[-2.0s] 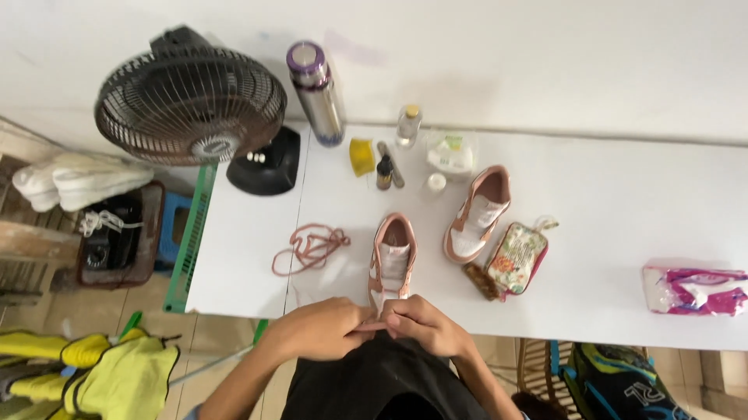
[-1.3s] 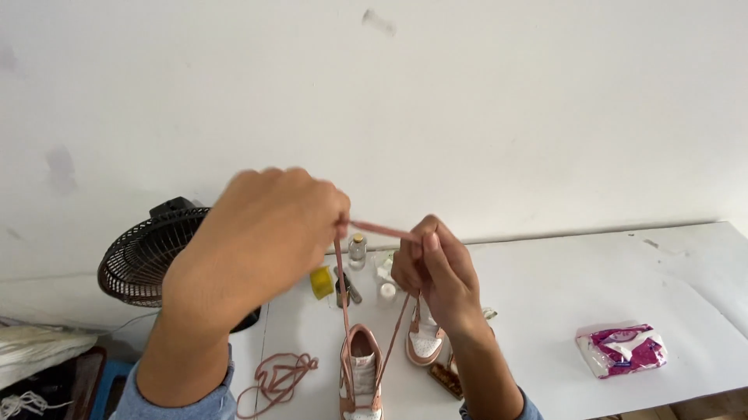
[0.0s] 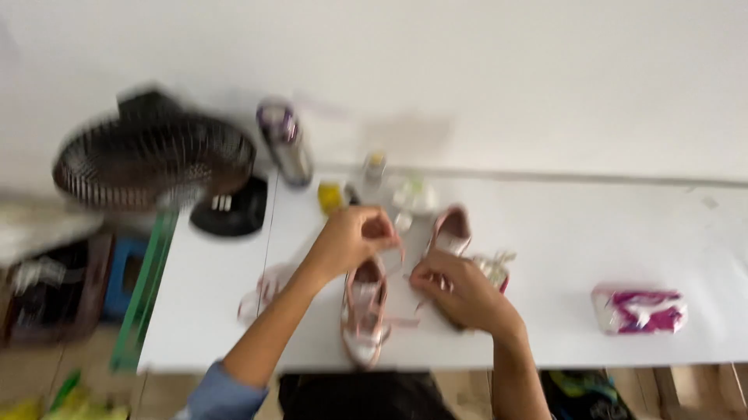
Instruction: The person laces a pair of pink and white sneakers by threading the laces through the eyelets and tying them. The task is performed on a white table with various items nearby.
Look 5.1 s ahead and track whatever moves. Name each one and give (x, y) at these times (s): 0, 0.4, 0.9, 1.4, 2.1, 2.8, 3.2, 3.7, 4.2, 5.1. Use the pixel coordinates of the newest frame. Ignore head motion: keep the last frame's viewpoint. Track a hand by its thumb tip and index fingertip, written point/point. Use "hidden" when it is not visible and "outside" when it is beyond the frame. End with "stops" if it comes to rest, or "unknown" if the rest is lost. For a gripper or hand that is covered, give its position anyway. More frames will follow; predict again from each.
pink shoelace: (383, 303) (373, 310) (372, 314) (373, 315) (377, 312) (391, 300) (392, 274) (383, 282) (386, 278) (386, 302)
pink and white sneaker: (365, 309) (365, 309) (353, 288) (359, 291) (360, 289) (363, 290) (365, 295) (365, 292) (365, 290) (371, 286)
left hand: (396, 247)/(392, 237) (344, 318)/(337, 306) (365, 332)/(367, 329) (365, 343)/(356, 331) (372, 342)/(360, 337) (382, 339)/(371, 333) (378, 344)/(367, 338) (369, 335)/(357, 342) (368, 342)/(353, 324) (374, 337)/(368, 314)
right hand: (414, 281)/(415, 278) (371, 347)/(372, 338) (372, 340)/(367, 324) (364, 334)/(370, 331) (377, 347)/(382, 324) (410, 307)/(419, 288) (366, 311)/(370, 311) (370, 279)/(370, 290) (368, 324)/(376, 319) (379, 333)/(391, 330)

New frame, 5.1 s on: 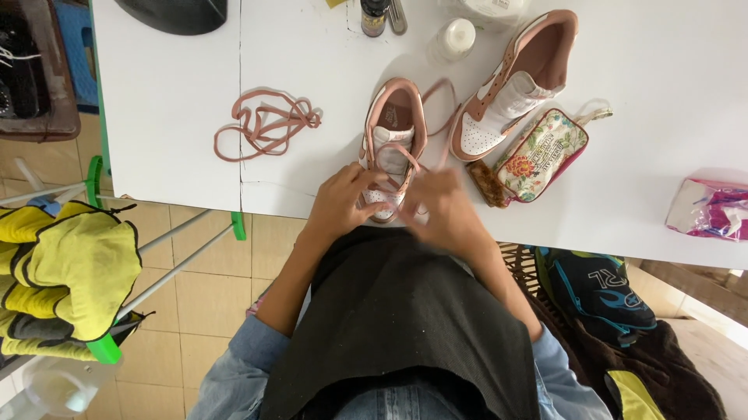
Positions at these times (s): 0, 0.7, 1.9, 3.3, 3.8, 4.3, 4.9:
pink shoelace: (409, 169) (392, 231) hidden hidden hidden (352, 225) (374, 193)
pink and white sneaker: (392, 149) (400, 186) (400, 186) (400, 186) (400, 186) (400, 186) (385, 152)
left hand: (387, 206)/(383, 178) (354, 229)/(369, 223) unknown
right hand: (393, 212)/(409, 213) (396, 269)/(403, 270) unknown

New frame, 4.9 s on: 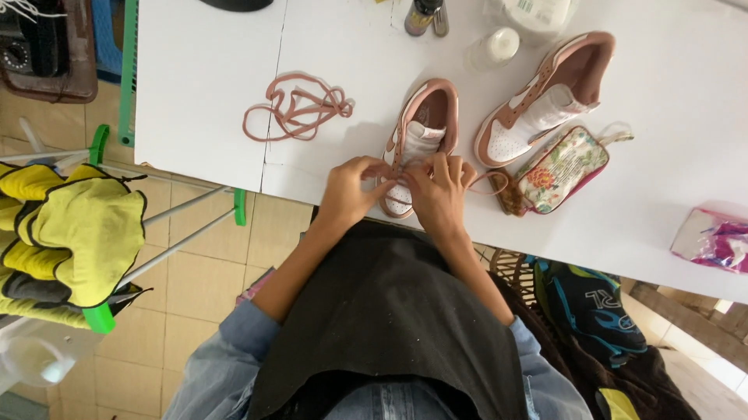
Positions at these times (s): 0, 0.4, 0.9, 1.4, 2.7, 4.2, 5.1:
pink shoelace: (401, 187) (400, 189) (400, 190) (401, 193) (373, 179) (385, 181) (436, 216)
left hand: (395, 183)/(385, 168) (399, 178)/(392, 170) (398, 178)/(390, 170) (394, 178)/(390, 169) (302, 172)/(302, 180) (387, 169)/(380, 183) (448, 240)/(447, 237)
right hand: (406, 175)/(415, 179) (402, 172)/(407, 175) (395, 168)/(401, 173) (399, 171)/(407, 174) (407, 205)/(411, 159) (426, 201)/(422, 187) (471, 246)/(468, 242)

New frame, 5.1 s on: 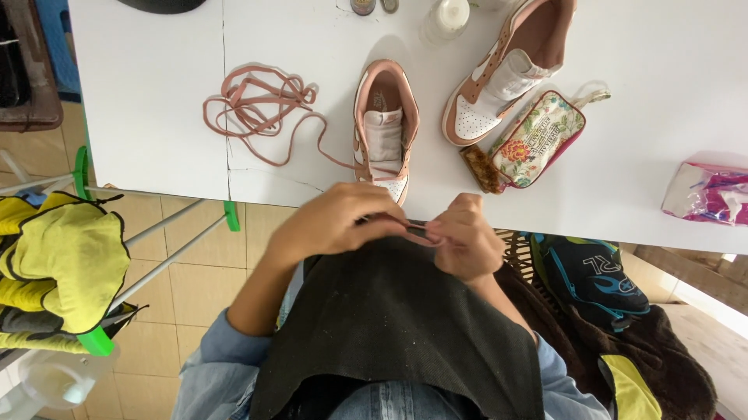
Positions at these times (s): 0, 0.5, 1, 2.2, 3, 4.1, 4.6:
pink shoelace: (392, 204) (373, 174) (364, 177) (393, 169) (417, 165) (419, 169) (393, 173)
left hand: (405, 229)/(405, 225) (343, 179)/(343, 139) (331, 196)/(334, 186) (398, 157)/(391, 162) (399, 172)/(389, 169) (382, 180)/(393, 169) (364, 175)/(358, 159)
right hand: (430, 232)/(429, 228) (414, 189)/(416, 189) (409, 183)/(409, 182) (417, 172)/(417, 165) (578, 196)/(575, 194) (453, 166)/(465, 154) (416, 171)/(421, 174)

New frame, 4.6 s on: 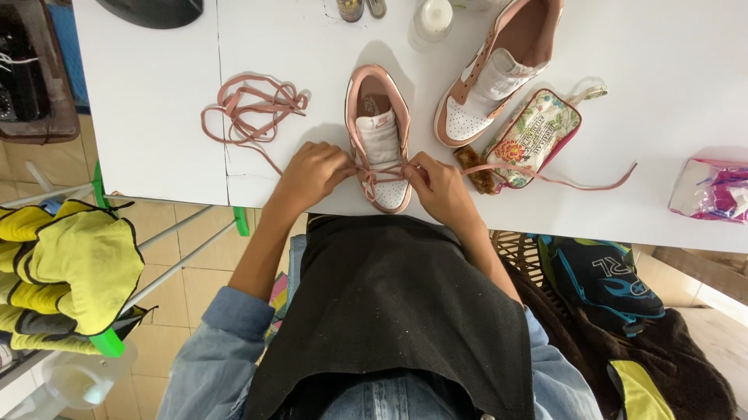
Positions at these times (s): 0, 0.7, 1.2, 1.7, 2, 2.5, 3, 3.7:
pink shoelace: (383, 174) (390, 175) (398, 171) (398, 166) (396, 171) (380, 176) (378, 180) outside
left hand: (355, 176)/(349, 161) (373, 154)/(386, 152) (394, 166)/(396, 156) (388, 159)/(387, 156) (379, 187)/(375, 164) (368, 173)/(348, 161) (320, 206)/(317, 225) outside
right hand: (406, 171)/(411, 174) (405, 163)/(411, 175) (416, 161)/(411, 178) (416, 172)/(416, 167) (414, 182)/(414, 171) (399, 176)/(405, 180) (412, 201)/(412, 201) outside

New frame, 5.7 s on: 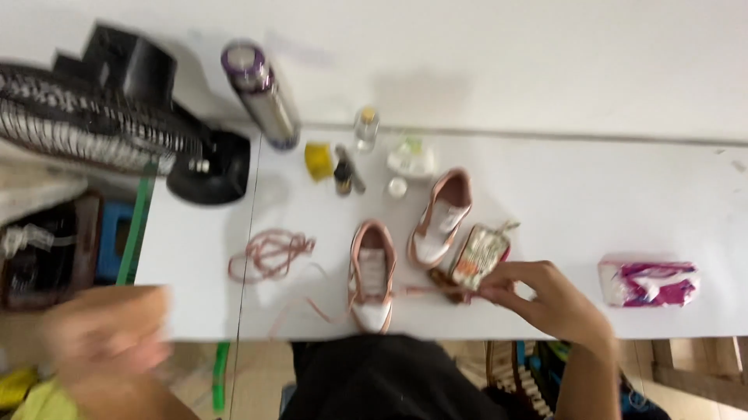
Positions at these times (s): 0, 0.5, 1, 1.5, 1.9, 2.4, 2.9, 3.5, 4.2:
pink shoelace: (374, 296) (375, 289) (376, 293) (378, 289) (378, 290) (370, 290) (372, 291) (403, 310) (444, 361)
left hand: (152, 320)/(143, 338) (359, 287)/(368, 284) (364, 281)/(367, 282) (367, 278)/(371, 280) (366, 275)/(368, 281) (355, 290)/(347, 296) (336, 302)/(337, 310) (291, 326)/(334, 334) (490, 267)/(477, 107)
right hand: (483, 296)/(477, 298) (386, 297)/(389, 290) (377, 297)/(377, 296) (374, 305)/(384, 284) (375, 301)/(382, 281) (384, 287)/(392, 291) (398, 295)/(400, 299) (497, 328)/(475, 314) (571, 200)/(602, 181)

